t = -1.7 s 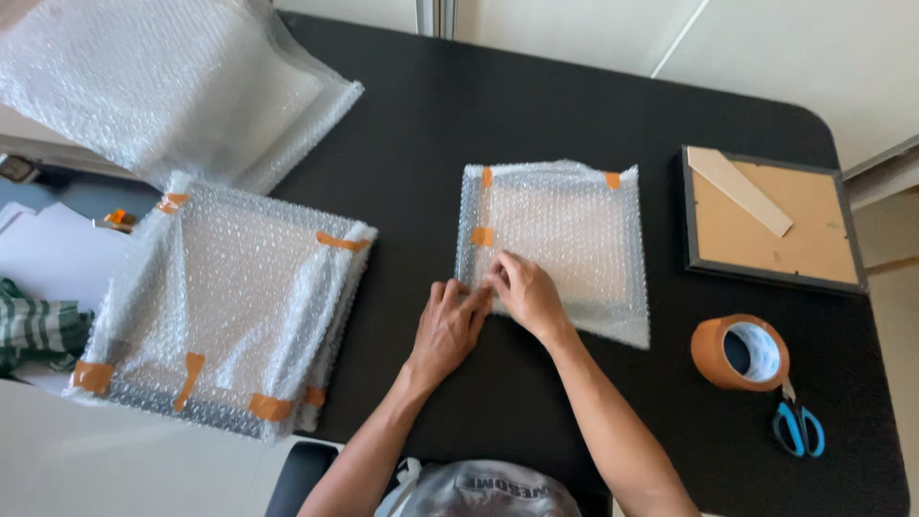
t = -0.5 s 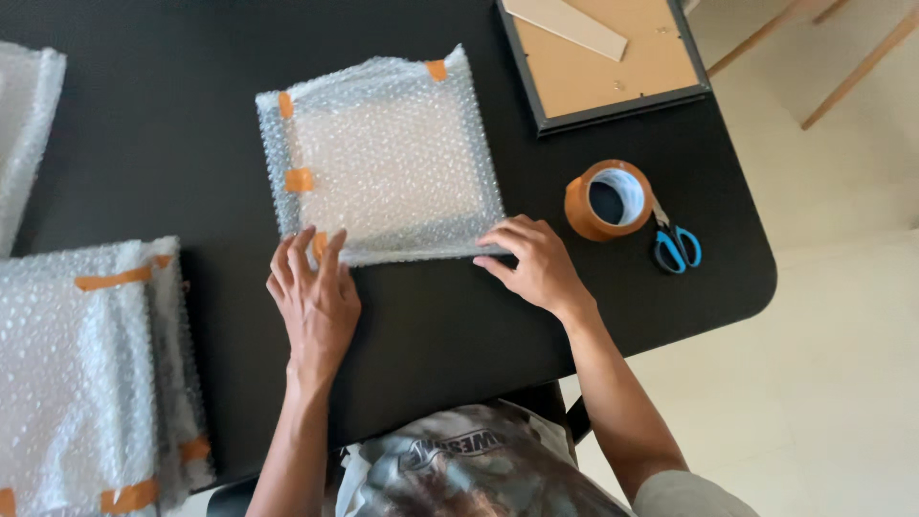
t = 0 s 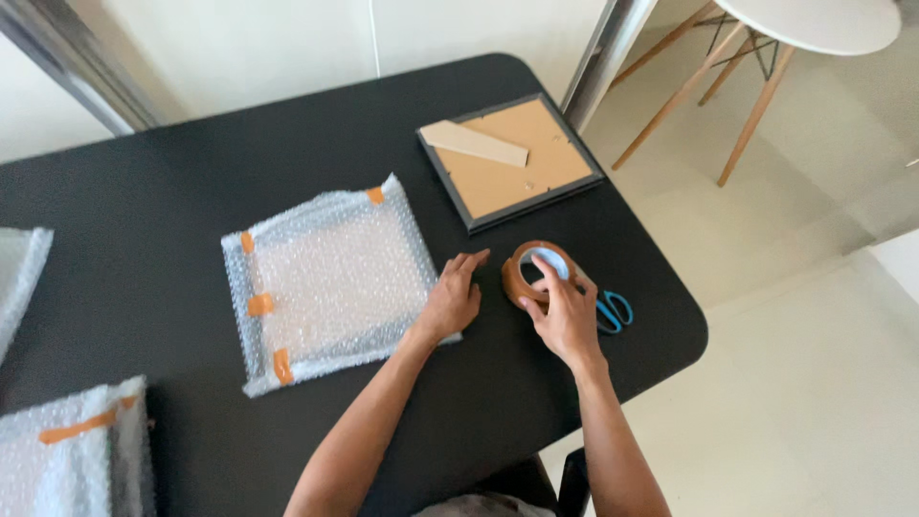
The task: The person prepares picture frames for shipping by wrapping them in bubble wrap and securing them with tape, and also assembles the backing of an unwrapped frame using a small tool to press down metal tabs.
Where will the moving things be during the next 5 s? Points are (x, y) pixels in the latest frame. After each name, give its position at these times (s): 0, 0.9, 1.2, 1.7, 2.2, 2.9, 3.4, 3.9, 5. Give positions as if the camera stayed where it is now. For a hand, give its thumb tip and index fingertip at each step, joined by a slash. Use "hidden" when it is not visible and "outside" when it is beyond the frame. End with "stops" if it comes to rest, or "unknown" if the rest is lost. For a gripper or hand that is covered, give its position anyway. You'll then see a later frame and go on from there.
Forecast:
roll of orange packing tape: (537, 274) (502, 279) (497, 284) (491, 285) (496, 288) (504, 294) (506, 307) (506, 309) (503, 314)
blue-handled scissors: (609, 306) (609, 306) (609, 306) (609, 306) (609, 306) (599, 297) (607, 311) (604, 311) (564, 301)
left hand: (476, 290)/(491, 254) (487, 254)/(481, 257) (485, 254)/(475, 258) (470, 257)/(471, 261) (483, 256)/(479, 258) (508, 296)/(501, 257) (508, 313)/(512, 274) (505, 315)/(510, 269) (509, 325)/(508, 276)
right hand: (525, 303)/(534, 257) (511, 293)/(527, 258) (505, 290)/(522, 261) (500, 291)/(516, 267) (502, 289)/(520, 269) (596, 310)/(603, 294) (612, 328)/(617, 304) (609, 337)/(615, 282) (558, 327)/(556, 290)

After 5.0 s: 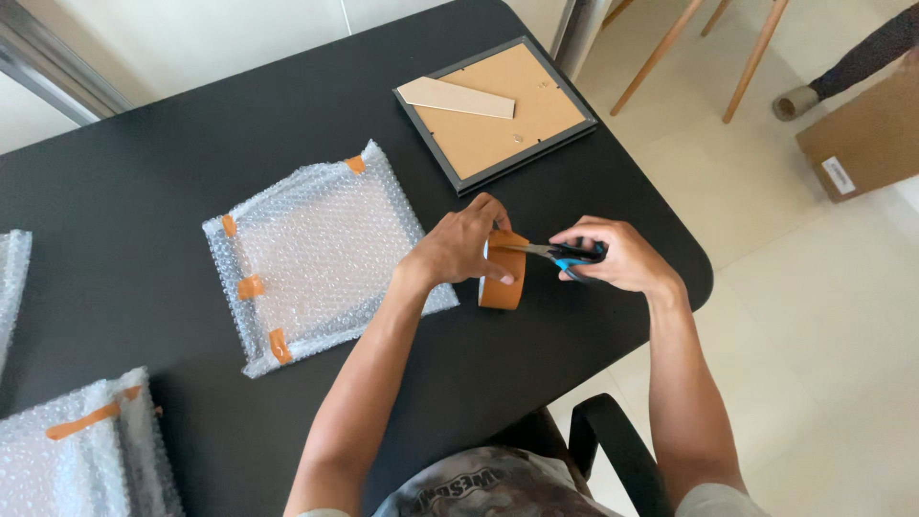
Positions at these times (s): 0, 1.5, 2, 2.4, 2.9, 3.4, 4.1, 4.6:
roll of orange packing tape: (501, 273) (503, 272) (505, 278) (504, 278) (504, 266) (525, 231) stops
blue-handled scissors: (564, 254) (559, 231) (593, 257) stops
strip of orange tape: hidden (516, 219) (511, 226) (499, 211) (482, 212) (427, 305) (441, 271) (424, 269)
left hand: (507, 283)/(503, 233) (501, 281)/(506, 218) (504, 282)/(497, 222) (501, 259)/(491, 212) (485, 247)/(468, 212) (424, 346)/(417, 309) (407, 324)/(408, 304) (414, 308)/(416, 308)
right hand: (559, 281)/(554, 244) (541, 246)/(538, 235) (512, 245)/(513, 240) (511, 246)/(512, 244) (498, 288)/(523, 225) (472, 279)/(479, 237) (446, 304)/(450, 280) (438, 304)/(422, 279)

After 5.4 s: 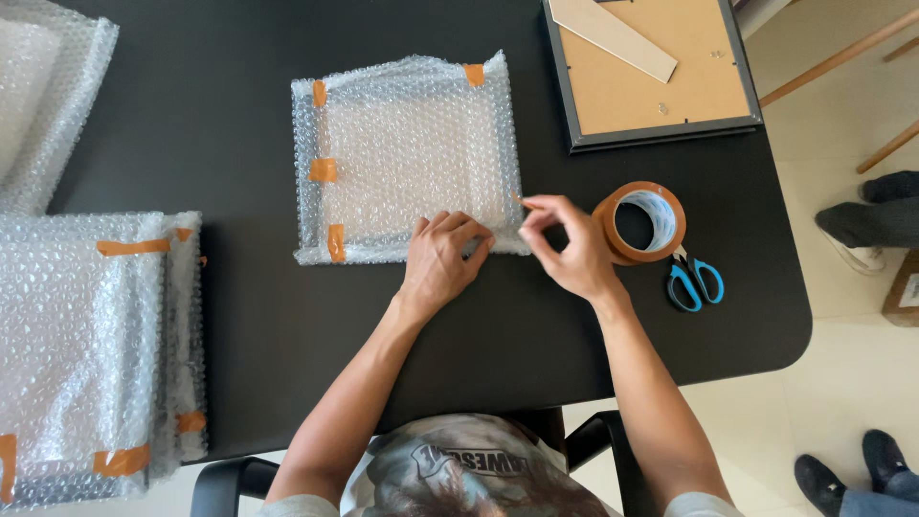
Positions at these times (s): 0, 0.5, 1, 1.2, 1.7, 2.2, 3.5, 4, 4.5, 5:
bubble-wrapped picture frame: (408, 162) (404, 164) (403, 163) (404, 162) (405, 162) (403, 163) (404, 162) (403, 164) (416, 181) (369, 187)
strip of orange tape: (528, 204) (507, 242) (508, 231) (507, 229) (505, 228) (503, 234) (501, 227) (503, 225) (523, 229) (492, 205)
left hand: (490, 243)/(487, 238) (490, 242)/(486, 237) (488, 240)/(486, 235) (489, 240)/(486, 237) (485, 243)/(478, 242) (483, 244)/(477, 241) (499, 253)/(491, 230) (350, 218)/(330, 197) (316, 229)/(308, 221) (250, 335)/(233, 312)
right hand: (524, 233)/(522, 204) (510, 254)/(510, 240) (501, 252)/(506, 227) (503, 253)/(503, 223) (498, 241)/(497, 218) (489, 222)/(498, 200) (500, 199)/(505, 190) (523, 182)/(525, 180) (503, 192)/(514, 188) (476, 157)/(474, 148)

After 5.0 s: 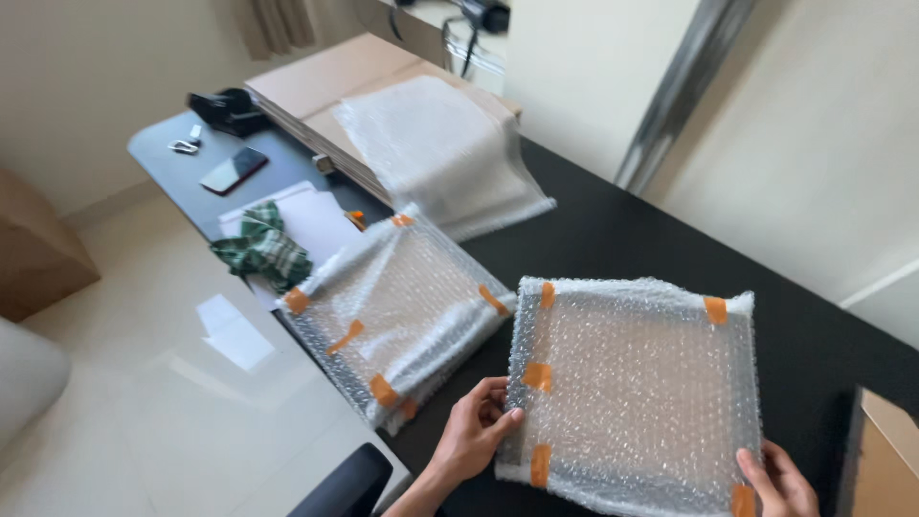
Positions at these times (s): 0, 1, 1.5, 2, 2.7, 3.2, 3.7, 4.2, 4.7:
bubble-wrapped picture frame: (635, 395) (392, 298) (396, 306) stops
black picture frame with brown backing: (886, 462) (886, 462) (886, 462) (886, 462) (886, 462) (886, 462) (886, 462) outside outside
strip of orange tape: (744, 500) (558, 347) (486, 288) stops
left hand: (521, 412)/(519, 389) (338, 364)/(325, 365) (372, 352)/(356, 335) (649, 444)/(646, 437) (733, 485)/(735, 484) (738, 492)/(740, 493) (752, 500)/(755, 500) outside/(823, 502) (816, 495)/(812, 472)
right hand: (747, 453)/(745, 444) (474, 275)/(469, 252) (502, 295)/(513, 276) (681, 447)/(682, 443) outside outside outside outside outside

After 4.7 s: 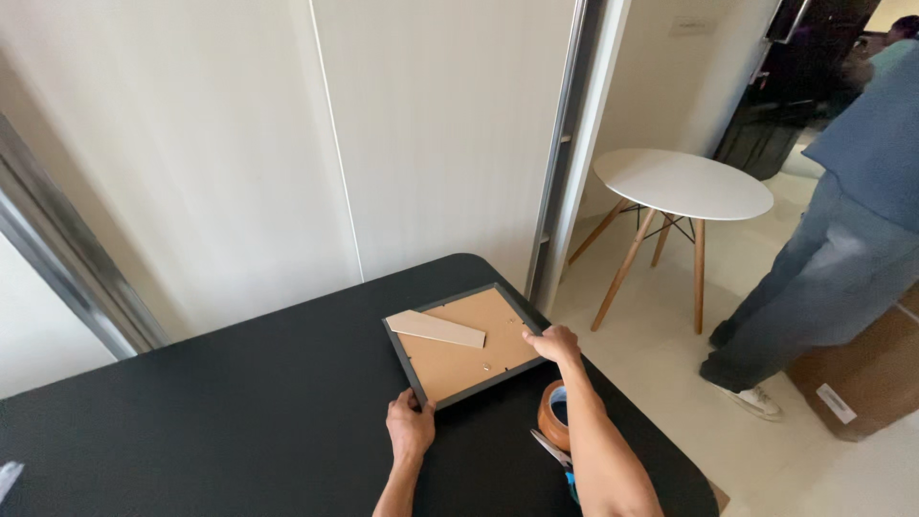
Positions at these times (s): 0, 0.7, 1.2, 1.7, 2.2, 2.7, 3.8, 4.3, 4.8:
black picture frame with brown backing: (467, 343) (358, 448) outside outside outside outside outside outside outside
left hand: (431, 402)/(419, 393) outside/(249, 511) outside/(246, 507) (261, 490)/(261, 468) outside outside outside outside outside
right hand: (522, 333)/(542, 341) (449, 456)/(457, 447) outside outside outside/(500, 492) outside outside outside outside

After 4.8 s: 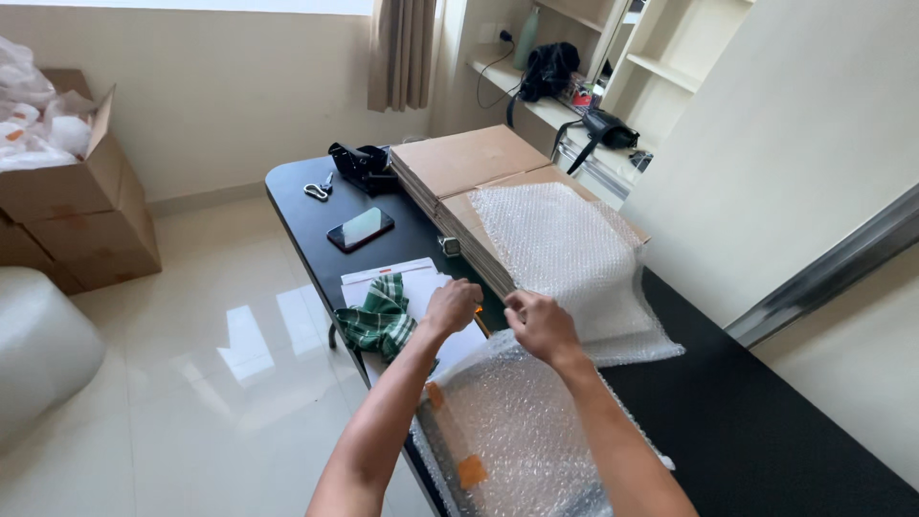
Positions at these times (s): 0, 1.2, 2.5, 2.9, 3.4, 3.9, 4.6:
small wooden-handled blade tool: hidden (478, 281) outside outside outside outside outside
left hand: (474, 306)/(479, 301) (474, 288)/(475, 285) outside outside outside outside outside
right hand: (507, 313)/(504, 308) (491, 289)/(482, 287) outside outside outside outside outside

